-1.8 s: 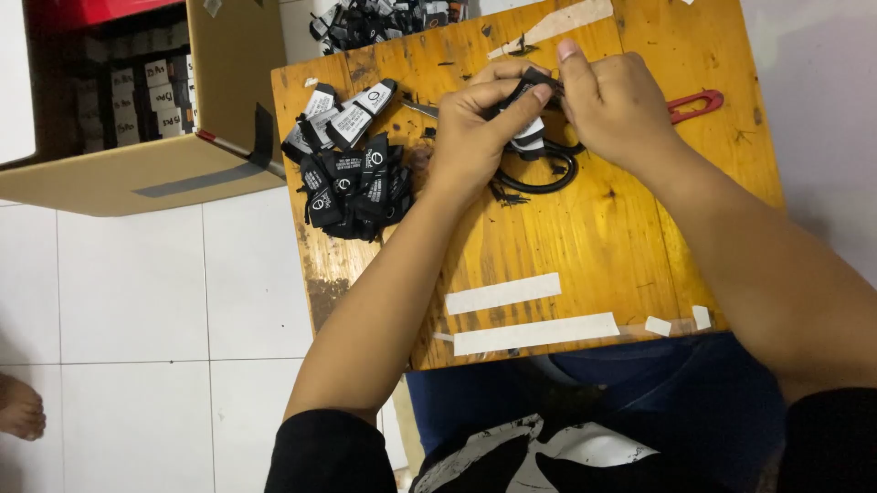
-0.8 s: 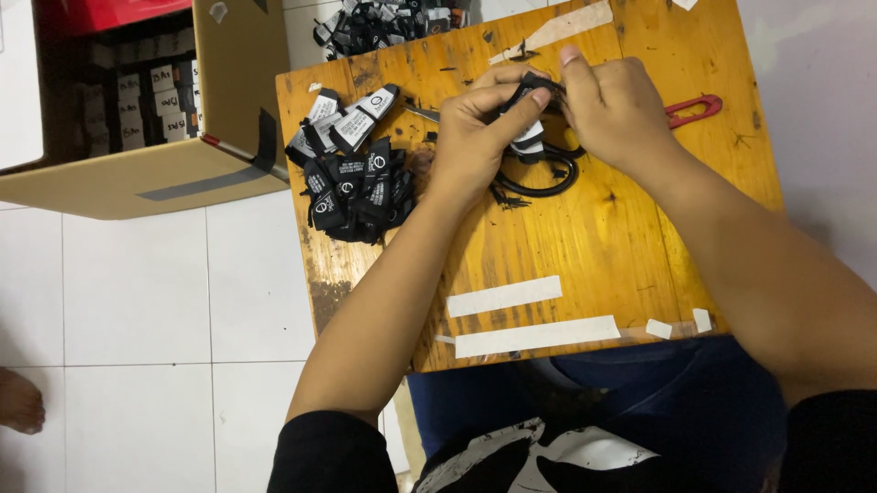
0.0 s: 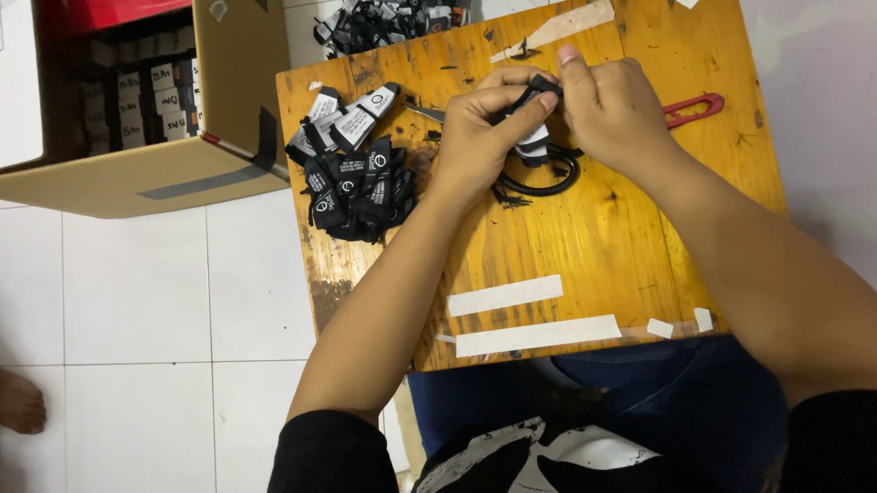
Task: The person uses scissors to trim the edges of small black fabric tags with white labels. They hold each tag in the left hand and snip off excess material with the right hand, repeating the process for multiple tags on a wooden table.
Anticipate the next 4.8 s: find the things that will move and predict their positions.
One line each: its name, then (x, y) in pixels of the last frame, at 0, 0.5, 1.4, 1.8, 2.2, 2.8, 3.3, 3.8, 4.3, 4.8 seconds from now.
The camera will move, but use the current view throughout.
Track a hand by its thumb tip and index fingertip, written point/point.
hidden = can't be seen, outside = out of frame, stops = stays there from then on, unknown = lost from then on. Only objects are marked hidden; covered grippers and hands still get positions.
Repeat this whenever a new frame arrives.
black fabric tag with white label: (533, 123) (534, 124) (534, 125) (535, 124) (535, 126) (536, 125) (528, 104) (545, 119) (541, 108) (539, 112)
small black thread snips: (562, 93) (564, 94) (562, 91) (565, 92) (563, 92) (563, 87) (618, 57) (607, 67) (636, 33) (573, 71)
left hand: (550, 105)/(555, 97) (551, 104)/(558, 100) (552, 105)/(557, 98) (551, 105)/(555, 96) (554, 107)/(562, 98) (554, 107)/(558, 97) (525, 89)/(552, 88) (551, 104)/(563, 110) (542, 99)/(555, 102) (544, 94)/(555, 110)
right hand: (563, 53)/(578, 132) (565, 53)/(577, 134) (566, 51)/(582, 128) (567, 51)/(579, 130) (563, 54)/(579, 133) (564, 50)/(591, 124) (550, 76)/(551, 47) (543, 92)/(547, 90) (597, 22)/(574, 63) (586, 33)/(579, 117)

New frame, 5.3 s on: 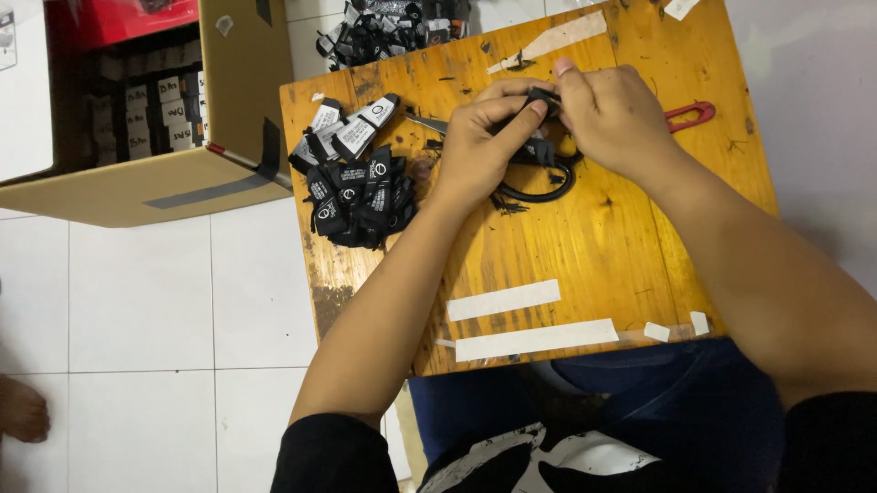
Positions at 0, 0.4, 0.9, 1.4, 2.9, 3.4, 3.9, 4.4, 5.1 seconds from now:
small black thread snips: (555, 99) (555, 97) (554, 94) (596, 83) (612, 66) (607, 64) (602, 67) (609, 54) (560, 97)
left hand: (542, 107)/(553, 123) (542, 109)/(549, 127) (543, 109)/(548, 127) (495, 84)/(537, 77) (541, 107)/(519, 61) (545, 114)/(552, 111) (546, 118)/(553, 108) (550, 116)/(554, 111) (542, 107)/(549, 100)
right hand: (559, 64)/(579, 137) (558, 62)/(587, 133) (560, 59)/(584, 129) (533, 107)/(532, 98) (540, 90)/(558, 84) (550, 76)/(557, 81) (545, 86)/(547, 90) (567, 57)/(557, 79) (568, 61)/(582, 141)

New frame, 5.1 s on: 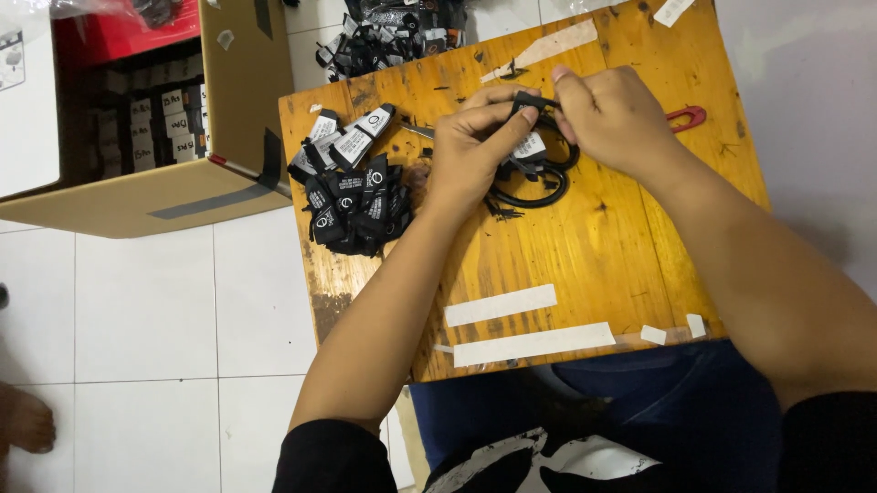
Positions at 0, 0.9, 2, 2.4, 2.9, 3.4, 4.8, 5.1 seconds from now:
right hand: (557, 69)/(573, 147) (554, 73)/(577, 145) (556, 73)/(580, 142) (556, 75)/(581, 142) (554, 78)/(585, 141) (557, 76)/(592, 134) (556, 77)/(582, 142) (556, 80)/(583, 141)

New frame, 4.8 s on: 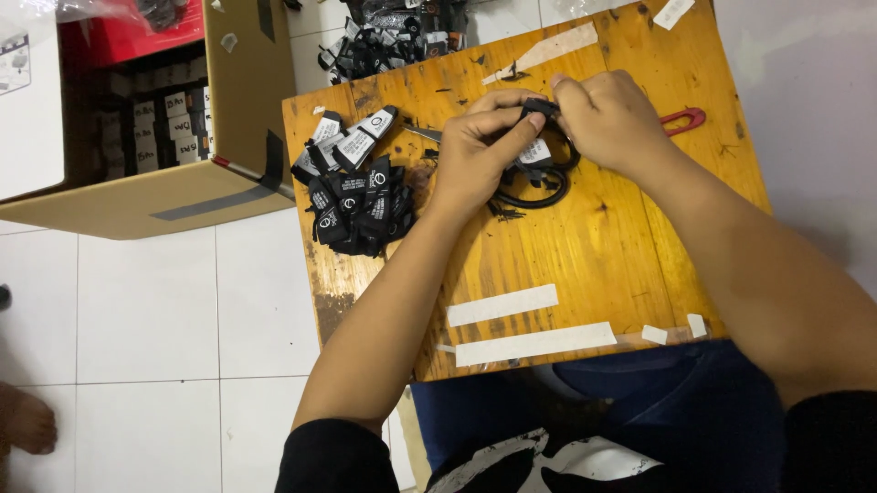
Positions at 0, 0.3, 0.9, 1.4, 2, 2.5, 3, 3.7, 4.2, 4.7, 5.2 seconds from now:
black fabric tag with white label: (534, 142) (536, 144) (538, 145) (532, 136) (526, 128) (530, 135) (535, 149) (520, 126) (529, 124) (533, 126) (539, 134)
small black thread snips: (556, 108) (557, 110) (555, 112) (578, 84) (620, 56) (589, 83) (600, 63) (594, 82) stops
left hand: (540, 122)/(544, 112) (543, 124)/(550, 114) (544, 126)/(551, 114) (536, 117)/(542, 111) (530, 110)/(536, 99) (538, 118)/(545, 110) (544, 128)/(549, 130) (514, 96)/(536, 97) (531, 116)/(507, 53) (531, 109)/(517, 99) (544, 117)/(540, 105)
right hand: (557, 79)/(584, 142) (558, 82)/(584, 141) (555, 80)/(591, 134) (588, 40)/(572, 120) (557, 69)/(559, 68) (536, 107)/(532, 97) (547, 68)/(547, 74) (539, 121)/(537, 97) (536, 107)/(547, 84) (539, 89)/(546, 79) (541, 96)/(542, 87)

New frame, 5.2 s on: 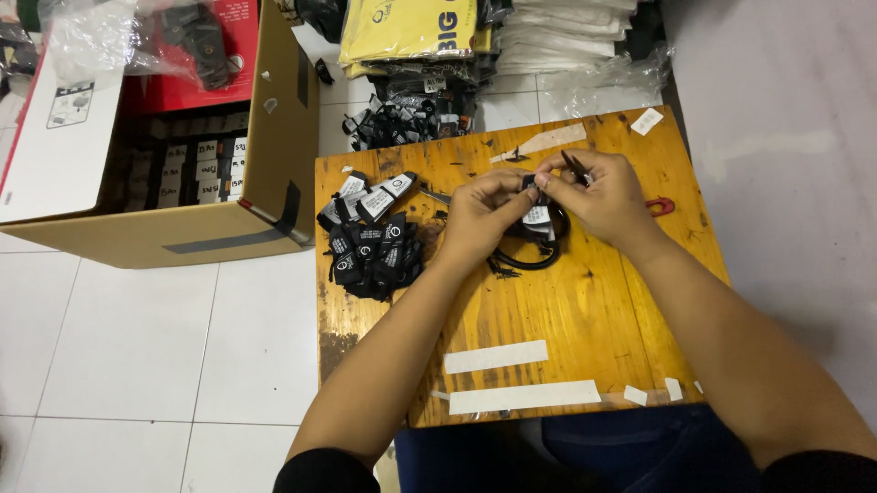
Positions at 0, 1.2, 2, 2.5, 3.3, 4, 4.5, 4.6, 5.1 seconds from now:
small black thread snips: (577, 170) (585, 157) (590, 163) (583, 170) (586, 169) (616, 137) (586, 166) (578, 171) (585, 165)
right hand: (537, 177)/(538, 171) (555, 178)/(555, 186) (547, 192)/(551, 174) (548, 191)/(549, 185) (546, 199)/(547, 182) (581, 151)/(578, 152) (541, 187)/(545, 176) (537, 183)/(540, 177) (536, 169)/(544, 174)

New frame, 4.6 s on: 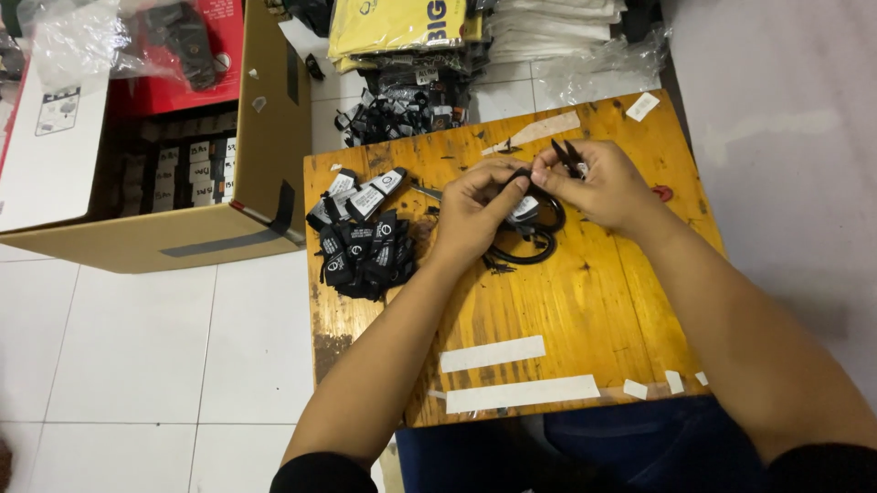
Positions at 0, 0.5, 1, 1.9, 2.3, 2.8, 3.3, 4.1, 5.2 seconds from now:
black fabric tag with white label: (522, 201) (512, 194) (510, 196) (512, 198) (512, 199) (513, 199) (514, 199) (516, 199) (518, 183)
small black thread snips: (570, 160) (577, 154) (537, 176) (535, 177) (535, 177) (535, 176) (535, 175) (536, 175) (576, 147)
right hand: (528, 175)/(531, 168) (527, 160)/(535, 165) (546, 151)/(557, 211) (544, 156)/(556, 213) (542, 154)/(558, 212) (545, 156)/(555, 211) (545, 155)/(560, 211) (545, 157)/(559, 211) (542, 140)/(538, 153)

